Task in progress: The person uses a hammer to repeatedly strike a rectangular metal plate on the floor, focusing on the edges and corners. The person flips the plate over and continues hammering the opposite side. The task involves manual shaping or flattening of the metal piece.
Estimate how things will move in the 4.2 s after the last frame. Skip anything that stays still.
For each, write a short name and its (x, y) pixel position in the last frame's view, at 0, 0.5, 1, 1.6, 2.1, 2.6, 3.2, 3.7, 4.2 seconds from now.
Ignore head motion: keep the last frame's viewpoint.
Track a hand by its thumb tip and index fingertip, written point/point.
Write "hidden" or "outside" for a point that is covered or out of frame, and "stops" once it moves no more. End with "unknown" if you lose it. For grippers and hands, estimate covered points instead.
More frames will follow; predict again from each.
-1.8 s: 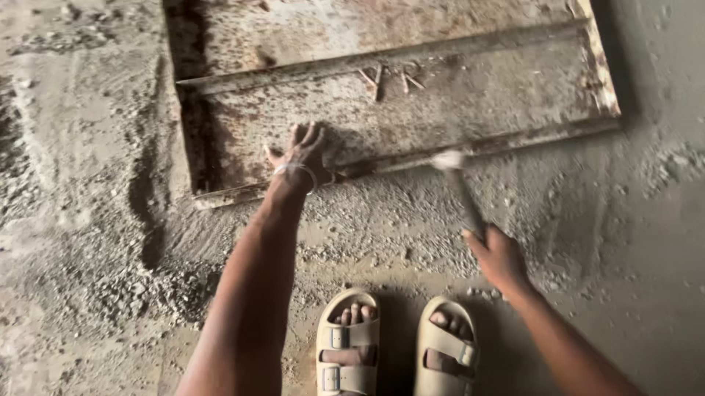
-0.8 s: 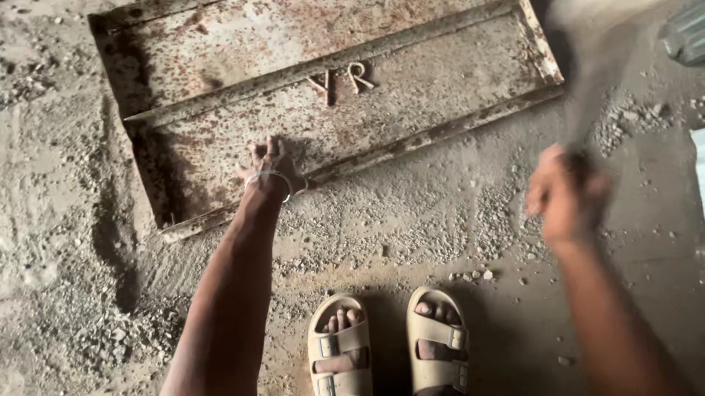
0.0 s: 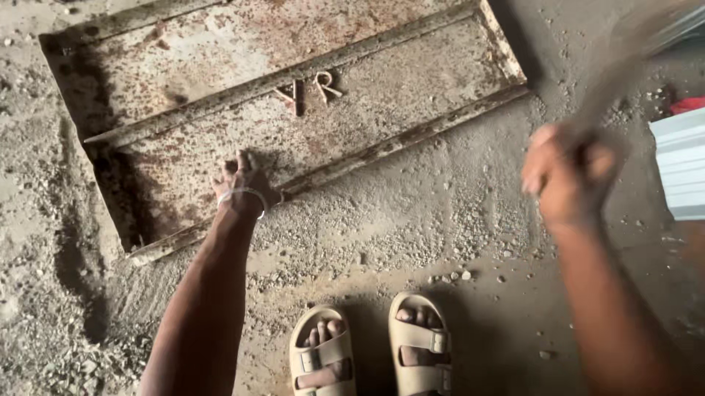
hammer with dark metal handle: (617, 77) (480, 141) (567, 104) (700, 74) (553, 81) (495, 166) (612, 70) (446, 107) (403, 177)
left hand: (290, 200)/(258, 156) (291, 196)/(245, 150) (298, 201)/(256, 149) (301, 199)/(255, 152) (300, 201)/(253, 152) (290, 197)/(253, 145) (340, 197)/(306, 147) (335, 198)/(298, 148) (334, 205)/(296, 146)
right hand: (552, 140)/(547, 174) (464, 196)/(475, 207) (509, 134)/(504, 144) (622, 66)/(609, 78) (521, 151)/(534, 166) (475, 195)/(479, 207) (584, 80)/(542, 108) (464, 171)/(461, 196) (403, 207)/(416, 227)

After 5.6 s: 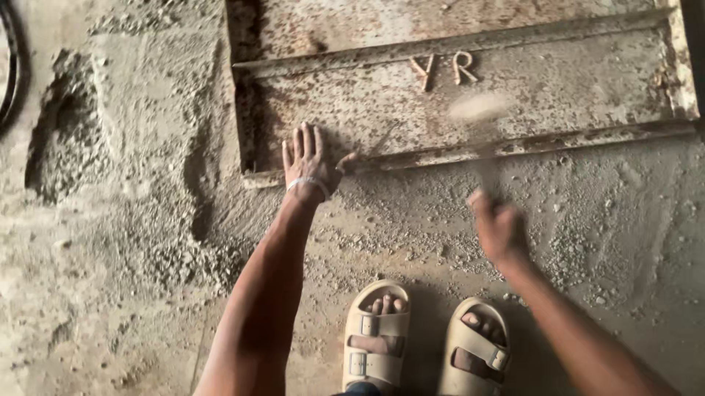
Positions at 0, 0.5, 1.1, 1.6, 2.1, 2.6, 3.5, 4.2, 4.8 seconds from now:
hammer with dark metal handle: (487, 156) (612, 79) (459, 135) (472, 152) (512, 98) (417, 80) outside (398, 79) (496, 107)
left hand: (356, 154)/(318, 122) (340, 146)/(318, 122) (339, 155)/(342, 129) (335, 129)/(330, 99) (332, 168)/(313, 122) (340, 174)/(314, 116) (336, 170)/(313, 120) (337, 167)/(318, 117) (340, 165)/(317, 113)
right hand: (479, 185)/(482, 223) (558, 132)/(536, 162) (478, 194)/(491, 223) (453, 188)/(463, 213) (485, 144)/(472, 180) (443, 161)/(456, 180) (534, 24)/(520, 57) (445, 124)/(459, 133) (500, 146)/(513, 174)

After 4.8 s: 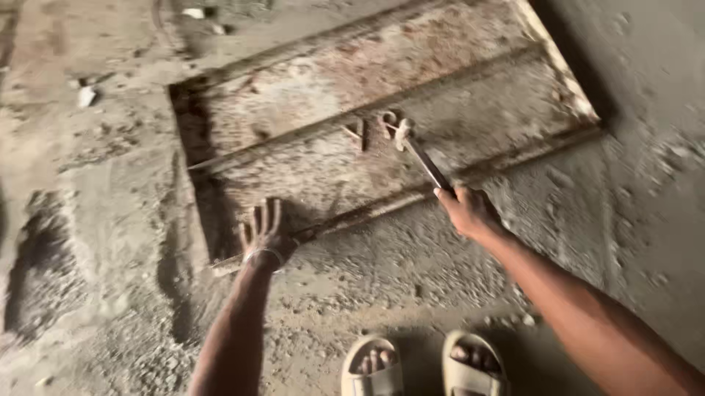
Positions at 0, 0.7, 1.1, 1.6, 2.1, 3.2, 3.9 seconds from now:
hammer with dark metal handle: (424, 162) (478, 185) (483, 194) (484, 193) stops
left hand: (305, 239)/(275, 199) (335, 241)/(310, 200) (337, 243)/(309, 201) (338, 244)/(310, 202) (336, 248)/(308, 203) (334, 249)/(308, 201) (328, 248)/(302, 202)
right hand: (438, 192)/(458, 213) (486, 217)/(489, 224) (490, 230)/(502, 243) (491, 230)/(500, 241) (494, 232)/(502, 242) (494, 221)/(504, 240) (493, 220)/(505, 241)

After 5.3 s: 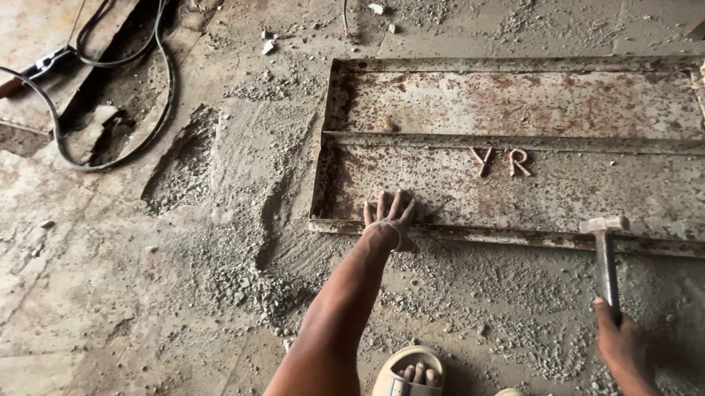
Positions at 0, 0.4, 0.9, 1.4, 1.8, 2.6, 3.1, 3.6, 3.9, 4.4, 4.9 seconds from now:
hammer with dark metal handle: (607, 267) (608, 272) (609, 273) (602, 272) (611, 270) (599, 254) (692, 89) (502, 148) (549, 80) (455, 140) (433, 166)
left hand: (419, 253)/(415, 200) (419, 252)/(417, 200) (426, 249)/(419, 200) (424, 249)/(415, 200) (424, 251)/(417, 201) (419, 261)/(415, 206) (419, 265)/(415, 209) (428, 237)/(420, 206) (423, 247)/(422, 210) stops
right hand: (602, 305)/(603, 335) (596, 306)/(600, 335) (592, 302)/(598, 336) (591, 306)/(597, 335) (593, 301)/(596, 332) (586, 290)/(582, 305) (635, 128)/(611, 139) (512, 184)/(517, 202) (532, 113)/(526, 125) (470, 175)/(484, 194) (444, 192)/(450, 199)

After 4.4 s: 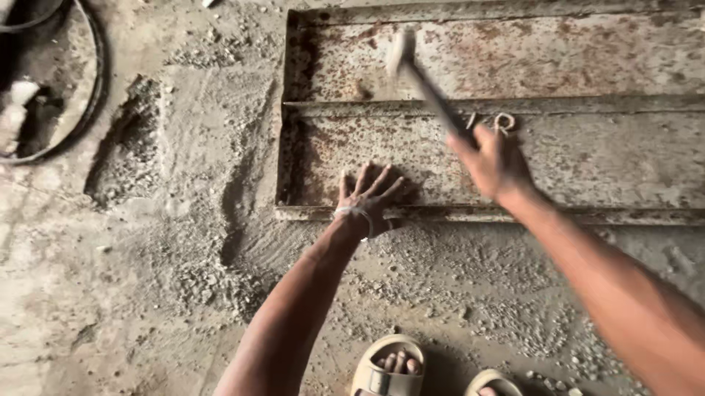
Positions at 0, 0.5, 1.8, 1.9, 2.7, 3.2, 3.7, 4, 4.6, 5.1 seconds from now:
hammer with dark metal handle: (433, 95) (411, 125) (477, 189) (485, 198) (488, 204) (392, 85) (299, 100) (272, 37) (274, 48) (239, 88)
left hand: (406, 225)/(405, 180) (407, 225)/(404, 177) (404, 219)/(399, 165) (403, 216)/(391, 165) (402, 215)/(386, 161) (366, 207)/(346, 155) (364, 193)/(344, 156) (365, 201)/(345, 164) (378, 203)/(353, 164) (374, 198)/(364, 164)
right hand: (452, 138)/(470, 157) (425, 155)/(432, 161) (486, 221)/(500, 233) (494, 233)/(508, 247) (495, 240)/(505, 257) (426, 128)/(448, 148) (321, 121)/(336, 132) (276, 59)/(295, 65) (307, 65)/(318, 71) (261, 71)/(282, 64)

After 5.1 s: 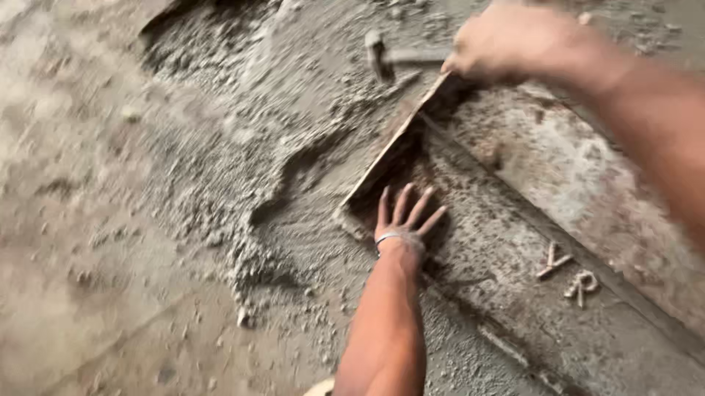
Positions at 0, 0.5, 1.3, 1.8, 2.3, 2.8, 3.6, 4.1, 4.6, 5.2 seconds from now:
hammer with dark metal handle: (419, 58) (419, 51) hidden hidden hidden (453, 86) (458, 101) outside (445, 128) hidden
left hand: (436, 244)/(449, 204) (431, 238)/(448, 202) (432, 240)/(448, 202) (427, 236)/(450, 204) (430, 233)/(457, 201) (424, 248)/(443, 212) (425, 246)/(447, 211) (425, 247)/(450, 210) (432, 249)/(453, 206) (413, 209)/(417, 166)
right hand: (462, 65)/(483, 73) (465, 65)/(488, 68) (463, 13)/(482, 28) (484, 53)/(508, 60) (478, 103)/(500, 107) (472, 111)/(479, 129) (484, 131)/(507, 141) (498, 59)/(510, 95) (463, 160)/(478, 162) (514, 29)/(543, 58)

